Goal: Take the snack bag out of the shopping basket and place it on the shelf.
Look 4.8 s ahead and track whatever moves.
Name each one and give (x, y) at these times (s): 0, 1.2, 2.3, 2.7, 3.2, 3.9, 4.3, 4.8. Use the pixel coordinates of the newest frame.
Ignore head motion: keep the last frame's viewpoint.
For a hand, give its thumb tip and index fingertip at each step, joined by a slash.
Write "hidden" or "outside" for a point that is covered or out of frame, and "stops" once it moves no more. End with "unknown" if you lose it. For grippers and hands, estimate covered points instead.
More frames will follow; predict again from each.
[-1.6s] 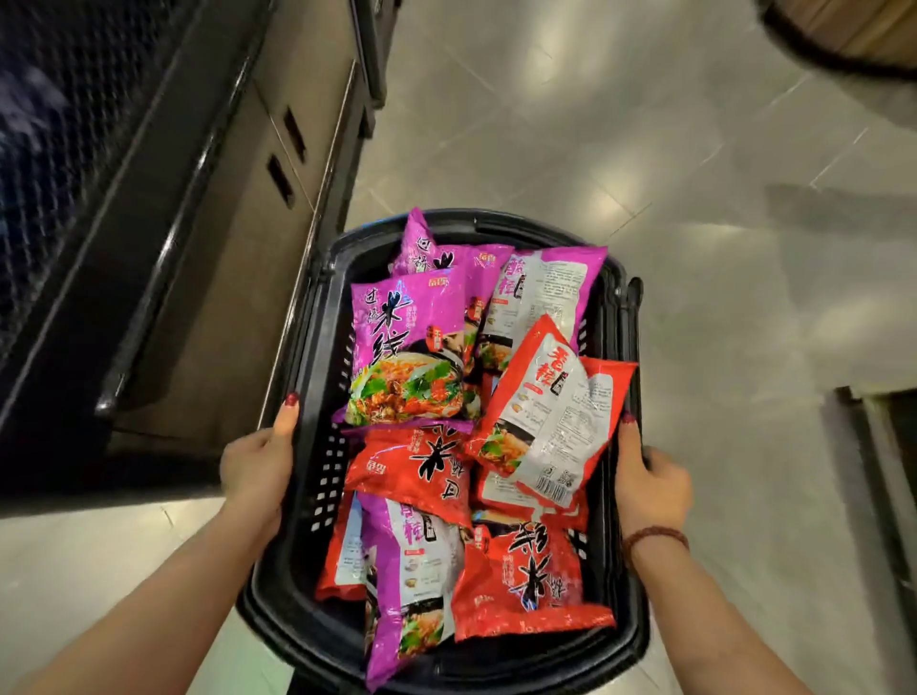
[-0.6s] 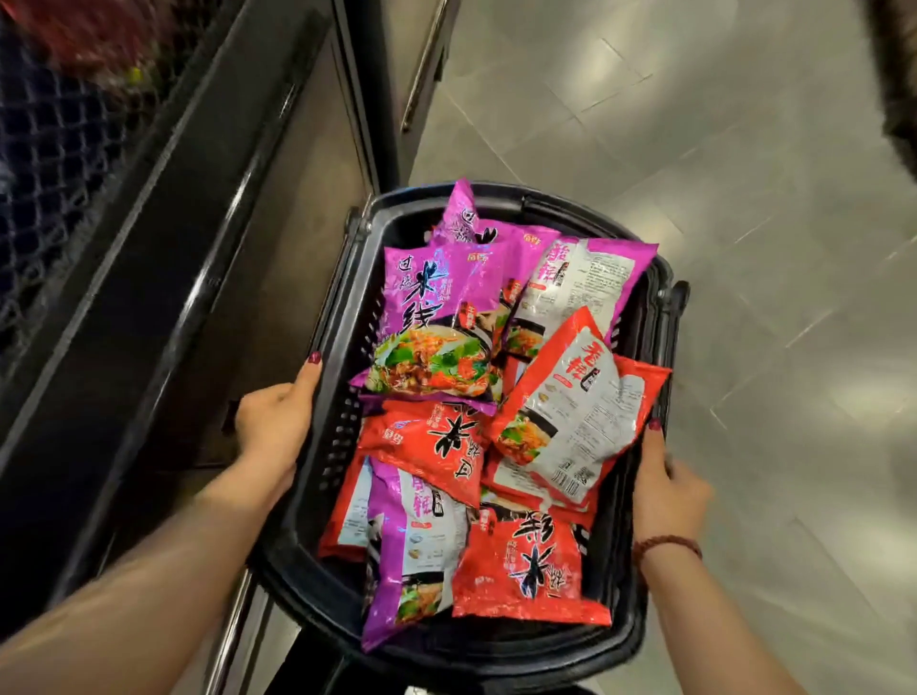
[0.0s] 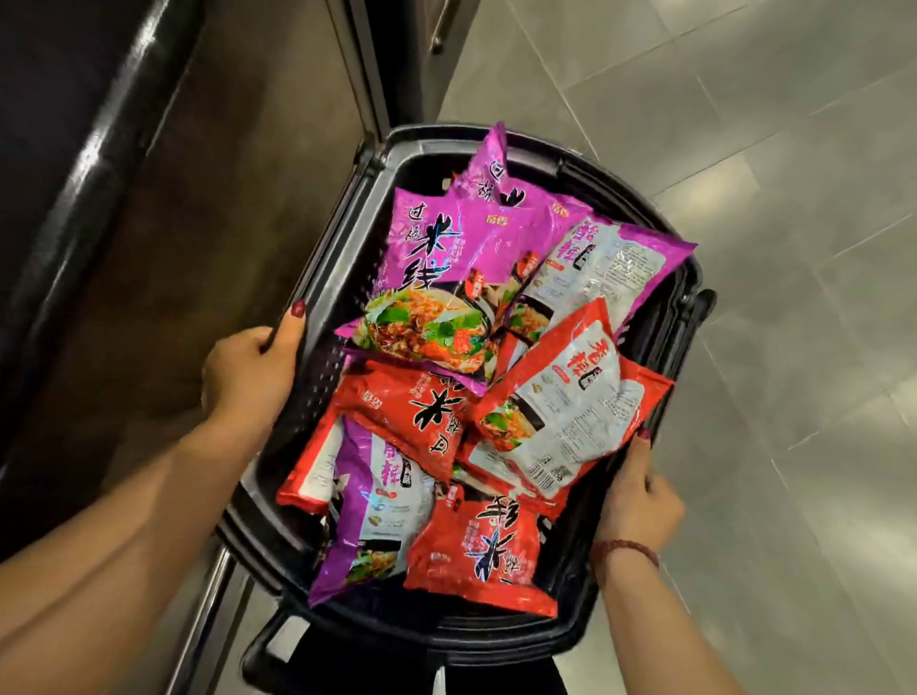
black shopping basket: (458, 398) (173, 483) stops
purple rice noodle bag: (433, 284) (421, 279) (372, 370) (332, 428) (172, 366) (70, 599) outside outside
purple rice noodle bag: (513, 212) (500, 230) (486, 236) (567, 303) (838, 347) hidden hidden hidden
left hand: (290, 309)/(267, 376) (424, 280)/(393, 264) (351, 395)/(309, 364) outside unknown
right hand: (638, 438)/(635, 496) (437, 297)/(466, 295) (435, 267)/(463, 272) unknown

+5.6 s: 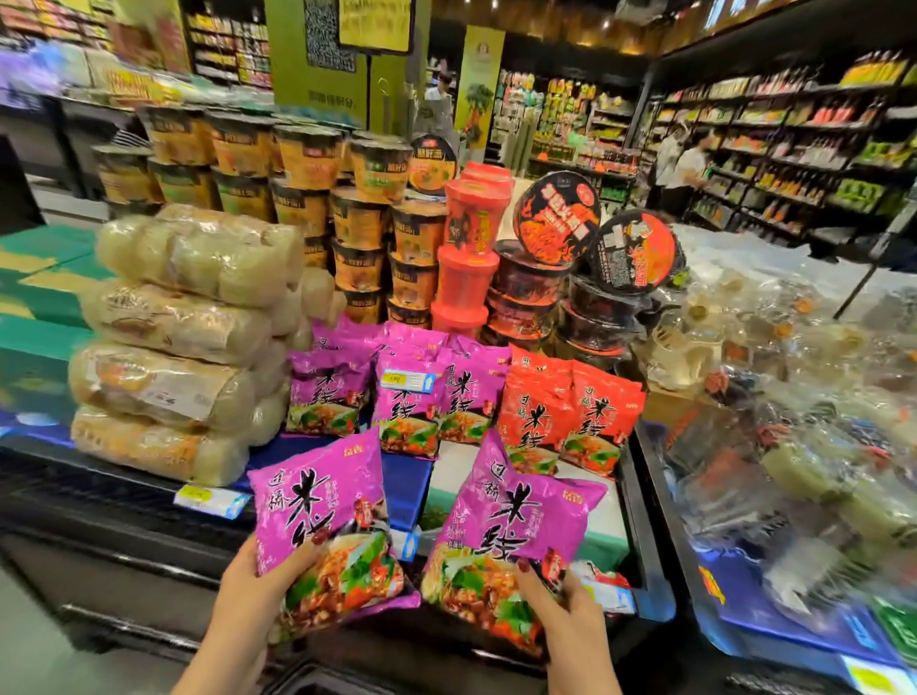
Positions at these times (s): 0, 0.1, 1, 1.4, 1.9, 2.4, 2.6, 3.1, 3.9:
purple rice noodle bag: (327, 530) (344, 509) (400, 449) (373, 447) (341, 400) (322, 398) stops
purple rice noodle bag: (509, 542) (506, 502) (459, 410) stops
left hand: (323, 545)/(309, 523) (334, 536)/(320, 512) (345, 523)/(324, 512) (333, 506)/(292, 499) (322, 433)/(295, 418) (320, 428)/(294, 412) (316, 425)/(288, 397) (334, 452)/(312, 392) (336, 451)/(320, 397)
right hand: (499, 567)/(513, 554) (502, 524)/(513, 515) (455, 432)/(473, 433) (390, 554)/(396, 543) (386, 538)/(410, 544) (386, 529)/(408, 543) stops

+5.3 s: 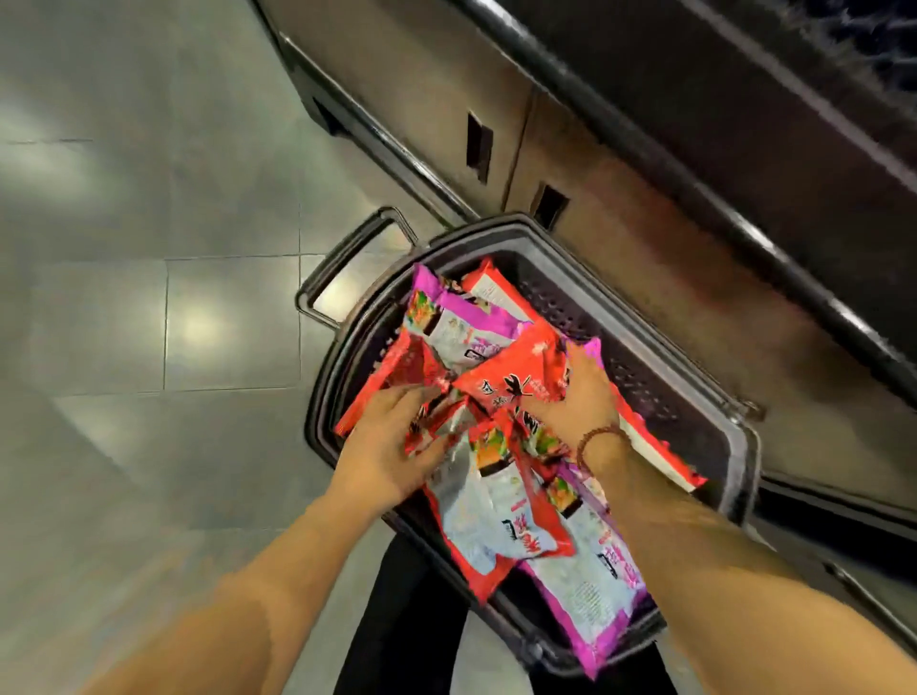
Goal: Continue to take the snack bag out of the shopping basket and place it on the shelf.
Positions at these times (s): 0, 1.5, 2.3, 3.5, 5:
red rice noodle bag: (516, 373) (353, 491) hidden hidden hidden
red rice noodle bag: (509, 490) (476, 484) hidden hidden hidden
left hand: (446, 434)/(439, 396) (360, 495)/(342, 475) unknown
right hand: (511, 398)/(559, 352) (471, 477)/(503, 472) unknown

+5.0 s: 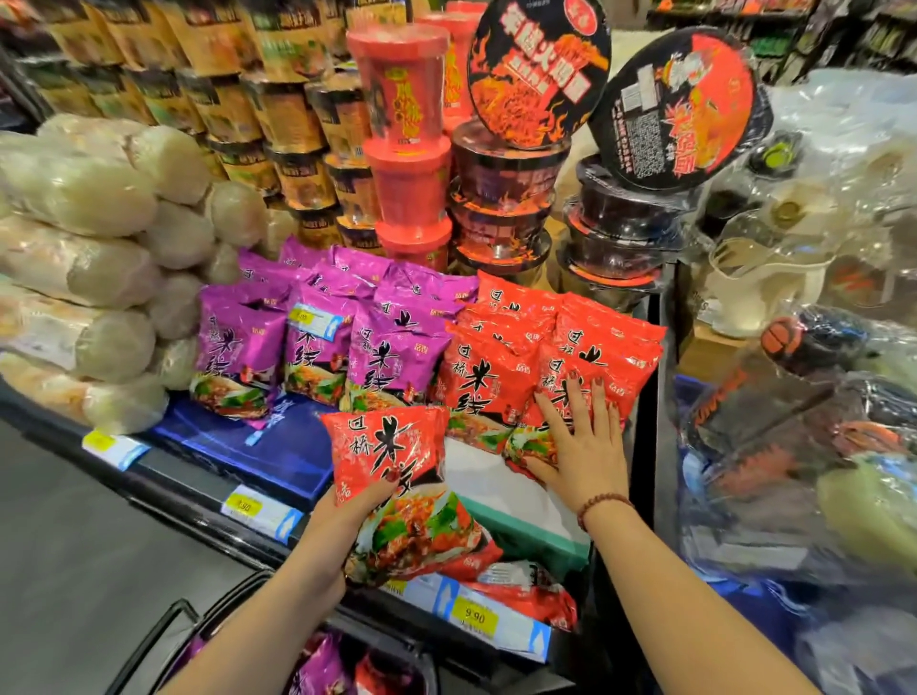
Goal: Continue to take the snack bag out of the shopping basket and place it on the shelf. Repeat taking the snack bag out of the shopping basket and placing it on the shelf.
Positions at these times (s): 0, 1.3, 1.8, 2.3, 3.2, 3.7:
red rice noodle bag: (401, 490) (479, 407) (477, 405) (474, 399) (482, 409) (482, 409)
left hand: (398, 481)/(395, 466) (387, 552)/(363, 546) (382, 549)/(359, 542) (383, 556)/(372, 529) outside/(148, 690) outside
right hand: (527, 460)/(546, 391) (466, 430)/(504, 419) (437, 450)/(450, 388) (429, 459)/(448, 397) outside/(275, 646) outside/(344, 665)

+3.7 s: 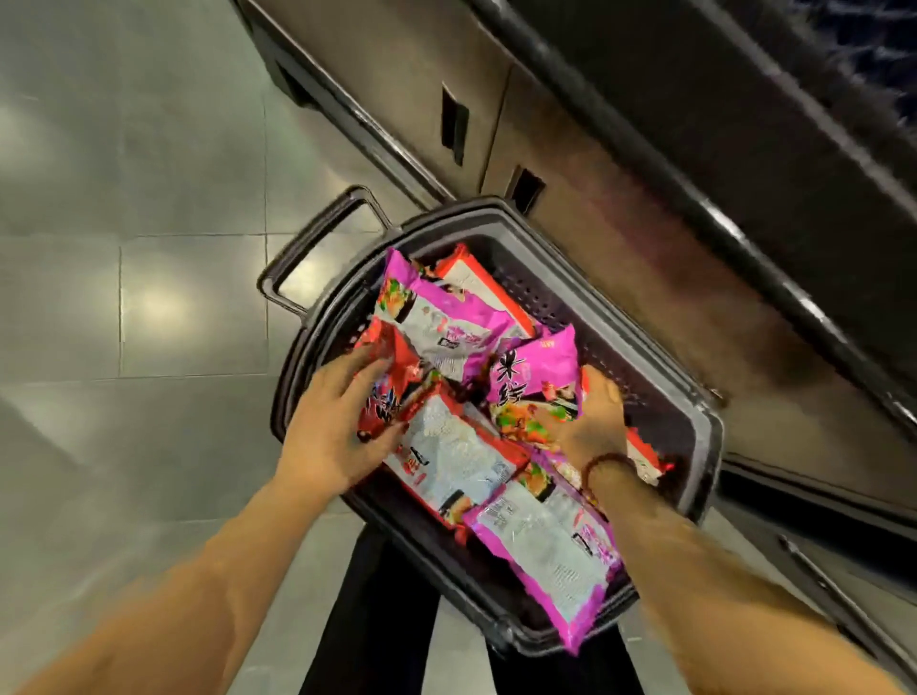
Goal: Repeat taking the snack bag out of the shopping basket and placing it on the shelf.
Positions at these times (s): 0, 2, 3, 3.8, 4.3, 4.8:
purple rice noodle bag: (533, 384) (305, 388) hidden hidden hidden hidden
left hand: (402, 425)/(385, 364) (286, 393)/(274, 382) unknown
right hand: (532, 411)/(581, 370) (436, 335)/(433, 338) unknown

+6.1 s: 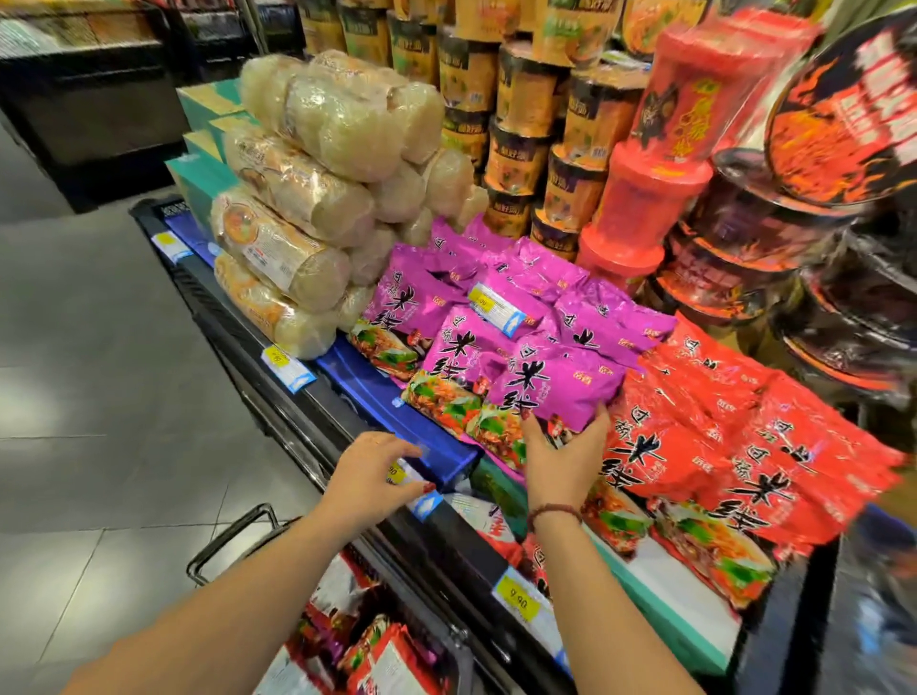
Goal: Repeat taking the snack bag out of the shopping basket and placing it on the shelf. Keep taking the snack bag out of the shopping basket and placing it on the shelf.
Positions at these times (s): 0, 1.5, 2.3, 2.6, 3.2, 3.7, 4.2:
purple rice noodle bag: (542, 398) (524, 413) hidden hidden hidden hidden hidden
red rice noodle bag: hidden (238, 638) (238, 638) (237, 642) (233, 606) (224, 618) (222, 625)
red rice noodle bag: hidden (329, 578) (329, 578) (329, 578) (329, 578) (328, 582) (320, 599)
left hand: (438, 487)/(423, 463) (315, 500)/(323, 468) (169, 659)/(171, 620) (197, 684)/(189, 632) (206, 657)/(203, 619) (220, 651)/(210, 640) (221, 665)/(203, 646)
right hand: (530, 413)/(590, 403) (409, 492)/(434, 446) (253, 641)/(270, 600) (249, 644)/(265, 616) (266, 604)/(276, 619) (325, 590)/(350, 563) (313, 610)/(333, 595)

